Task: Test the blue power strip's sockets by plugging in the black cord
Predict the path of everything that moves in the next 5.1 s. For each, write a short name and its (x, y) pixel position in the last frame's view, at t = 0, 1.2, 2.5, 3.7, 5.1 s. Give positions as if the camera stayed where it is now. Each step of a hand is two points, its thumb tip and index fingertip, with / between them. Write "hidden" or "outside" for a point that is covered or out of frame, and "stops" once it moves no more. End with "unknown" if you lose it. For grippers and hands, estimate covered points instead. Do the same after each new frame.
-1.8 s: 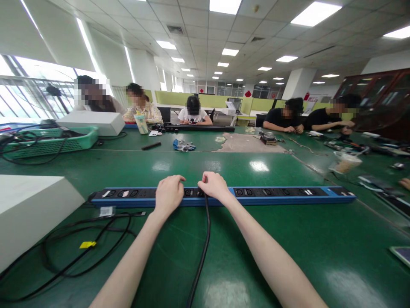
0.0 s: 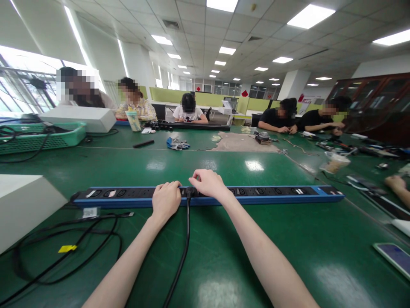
black power cord with plug: (188, 235) (188, 236) (243, 232) (229, 232) (240, 221)
left hand: (177, 188)/(182, 188) (179, 189)/(183, 189) (203, 189)/(206, 185) (216, 190)/(217, 190) (216, 189)/(218, 189)
right hand: (192, 180)/(195, 182) (188, 187)/(191, 183) (236, 180)/(237, 180) (224, 187)/(224, 185) (237, 172)/(238, 173)

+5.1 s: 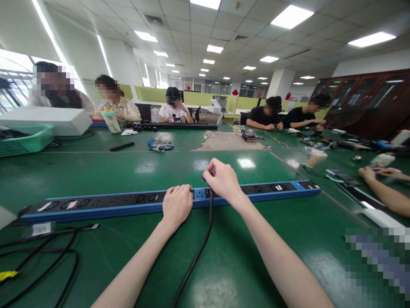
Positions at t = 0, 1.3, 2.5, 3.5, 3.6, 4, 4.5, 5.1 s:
black power cord with plug: (210, 225) (239, 235) stops
left hand: (190, 191)/(193, 191) (192, 192)/(194, 190) (211, 194)/(212, 186) (220, 192)/(221, 185) stops
right hand: (209, 173)/(211, 173) (232, 186)/(233, 186) stops

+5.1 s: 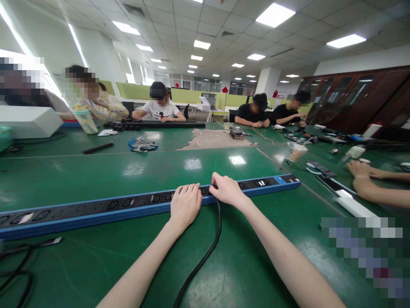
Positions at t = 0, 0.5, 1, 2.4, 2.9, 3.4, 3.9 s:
black power cord with plug: (218, 234) (230, 222) (262, 220) (195, 211) stops
left hand: (201, 192)/(203, 185) (202, 192)/(203, 184) (202, 192)/(203, 185) (203, 182)/(202, 185) stops
right hand: (213, 187)/(215, 184) (226, 168)/(228, 167) (259, 162)/(258, 163) (238, 174)/(242, 178) (235, 175)/(236, 176) (234, 175)/(235, 177) (230, 178)/(234, 177)

